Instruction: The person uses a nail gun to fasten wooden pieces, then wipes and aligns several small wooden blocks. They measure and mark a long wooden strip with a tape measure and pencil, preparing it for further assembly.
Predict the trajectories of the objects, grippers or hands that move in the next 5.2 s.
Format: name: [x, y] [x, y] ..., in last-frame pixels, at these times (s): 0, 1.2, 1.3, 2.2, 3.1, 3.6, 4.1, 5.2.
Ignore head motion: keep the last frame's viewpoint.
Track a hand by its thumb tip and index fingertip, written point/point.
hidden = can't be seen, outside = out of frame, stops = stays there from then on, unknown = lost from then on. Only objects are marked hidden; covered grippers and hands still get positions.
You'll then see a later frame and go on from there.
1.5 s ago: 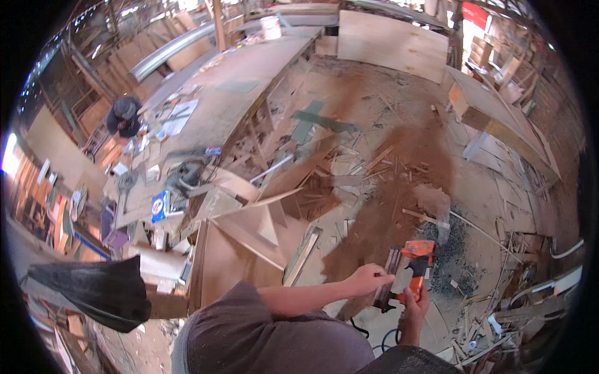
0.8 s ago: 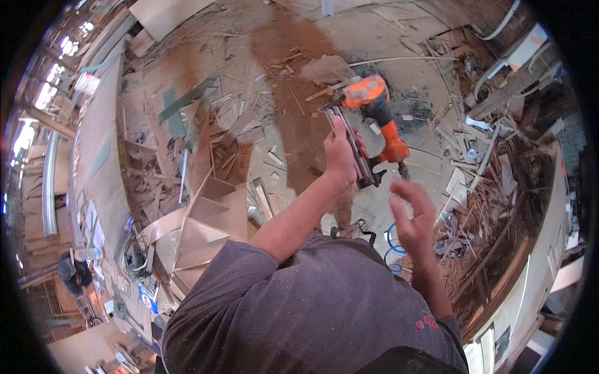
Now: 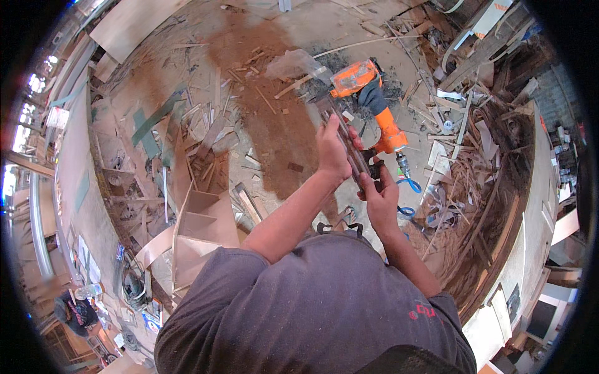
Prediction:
orange pneumatic nail gun: [365, 110] [317, 88] [318, 84] [291, 9] outside outside stops
left hand: [331, 114]/[343, 121] [302, 97]/[317, 111] [295, 88]/[310, 102] [222, 40]/[227, 47] [189, 65]/[187, 70] [184, 5]/[184, 7] [190, 15]/[186, 20] [191, 17]/[190, 21]
right hand: [364, 174]/[374, 158] [319, 131]/[332, 113] [353, 97]/[363, 85] [296, 15]/[304, 16] outside outside outside outside

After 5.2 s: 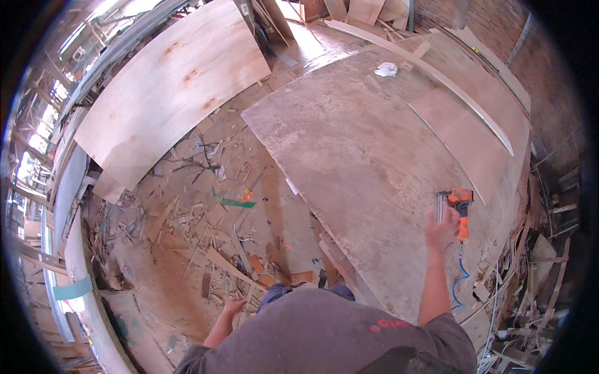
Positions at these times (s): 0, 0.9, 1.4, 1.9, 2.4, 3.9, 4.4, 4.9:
long wooden strip: [435, 73] [435, 73] [435, 73] [435, 73] [435, 73] [360, 63] [376, 29] [376, 29]
left hand: [249, 305]/[246, 302] [199, 250]/[198, 252] [188, 185]/[188, 184] [206, 98]/[205, 103] [245, 70]/[245, 72] [408, 49]/[424, 46] [414, 55]/[422, 64] [408, 52]/[405, 58]
right hand: [430, 212]/[445, 204] [352, 149]/[367, 157] [247, 79]/[251, 78] [280, 91]/[283, 93] [360, 40]/[365, 55] [311, 85]/[300, 90] [331, 49]/[328, 53] [401, 42]/[402, 52]

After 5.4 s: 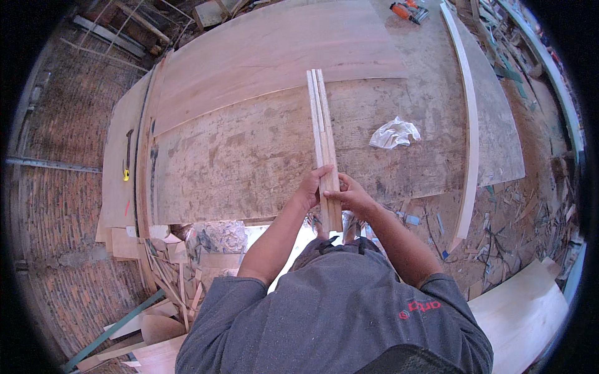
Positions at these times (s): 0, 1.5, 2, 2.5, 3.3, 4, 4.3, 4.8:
bundle of short plywood strips: [324, 150] [264, 208] [286, 209] [280, 205] [287, 204] [290, 206] [285, 183] [272, 158]
white plastic glue bag: [395, 134] [402, 160] [367, 207] [351, 203] [349, 202] [345, 205] [365, 200] [389, 205]
left hand: [330, 164]/[338, 171] [277, 230]/[264, 202] [285, 238]/[284, 204] [279, 234]/[279, 201] [286, 232]/[284, 199] [287, 235]/[286, 203] [291, 198]/[286, 176] [325, 166]/[320, 136]
right hand: [326, 191]/[329, 177] [402, 149]/[401, 145] [376, 175]/[365, 173] [352, 174]/[344, 162] [335, 175]/[335, 165] [334, 173]/[336, 177] [367, 154]/[360, 155] [408, 161]/[391, 158]

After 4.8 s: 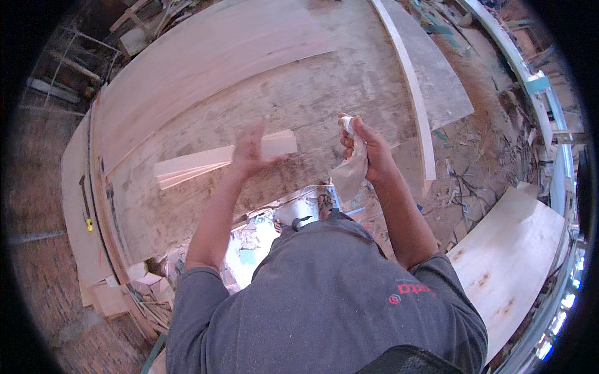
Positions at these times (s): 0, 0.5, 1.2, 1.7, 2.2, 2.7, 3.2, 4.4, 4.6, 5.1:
white plastic glue bag: [352, 164] [290, 177] [242, 180] [253, 202] [272, 195] [278, 194] [283, 186] [290, 181] [292, 179] [290, 193]
left hand: [278, 150]/[266, 123] [278, 150]/[277, 133] [249, 179]/[252, 169] [261, 201]/[266, 191] [273, 197]/[274, 193] [282, 196]/[281, 190] [284, 189]/[282, 187] [290, 182]/[286, 180] [291, 180]/[289, 180] [290, 198]/[285, 199]
right hand: [357, 117]/[340, 120] [280, 135]/[268, 145] [257, 173]/[256, 166] [274, 198]/[271, 192] [287, 192]/[286, 187] [293, 191]/[293, 190] [296, 186]/[302, 184] [301, 173]/[303, 169] [303, 169]/[304, 167] [298, 195]/[310, 192]

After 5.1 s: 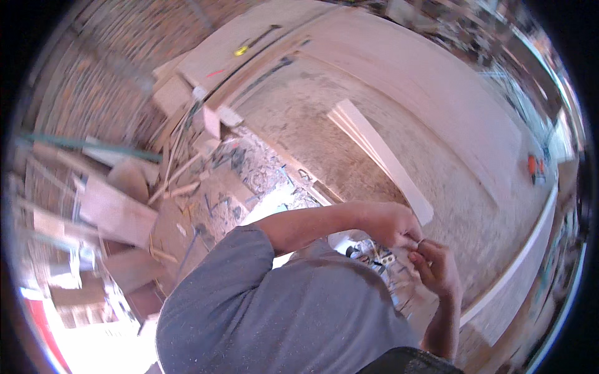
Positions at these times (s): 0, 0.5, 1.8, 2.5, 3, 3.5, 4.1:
white plastic glue bag: [412, 246] [316, 234] hidden [153, 316] [145, 326] [144, 341] [137, 335]
left hand: [411, 249]/[405, 244] [338, 216]/[339, 222] [169, 283]/[176, 285] [150, 317]/[155, 318] [143, 331]/[146, 330] [143, 346]/[146, 344] [141, 343]/[142, 341]
right hand: [413, 253]/[417, 260] [339, 220]/[348, 220] [148, 190]/[149, 188] [139, 248]/[139, 246] [112, 295]/[112, 293] [127, 317]/[129, 317] [142, 319]/[144, 318]

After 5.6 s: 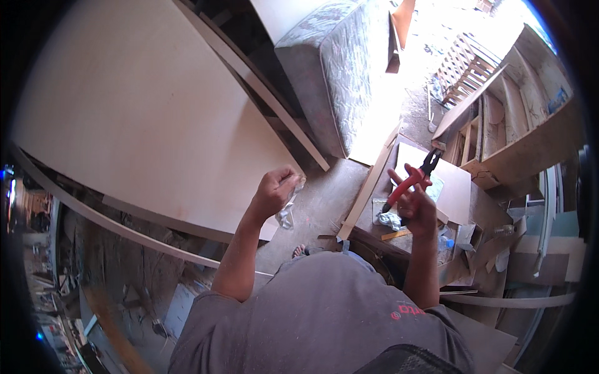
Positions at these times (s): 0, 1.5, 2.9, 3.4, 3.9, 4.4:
white plastic glue bag: [288, 206] [305, 215] [353, 231] [301, 198] [277, 231] [275, 249]
red-handled pliers: [416, 177] [355, 206] [401, 215] [388, 210] [381, 228] hidden
left hand: [295, 177]/[297, 185] [322, 196]/[322, 204] [344, 233]/[340, 234] [296, 171]/[299, 179] [264, 203]/[269, 209] [245, 237]/[252, 234]
right hand: [419, 184]/[406, 165] [364, 220]/[361, 202] [414, 202]/[412, 196] [390, 221]/[388, 218] [377, 233]/[376, 234] [367, 220]/[368, 205]

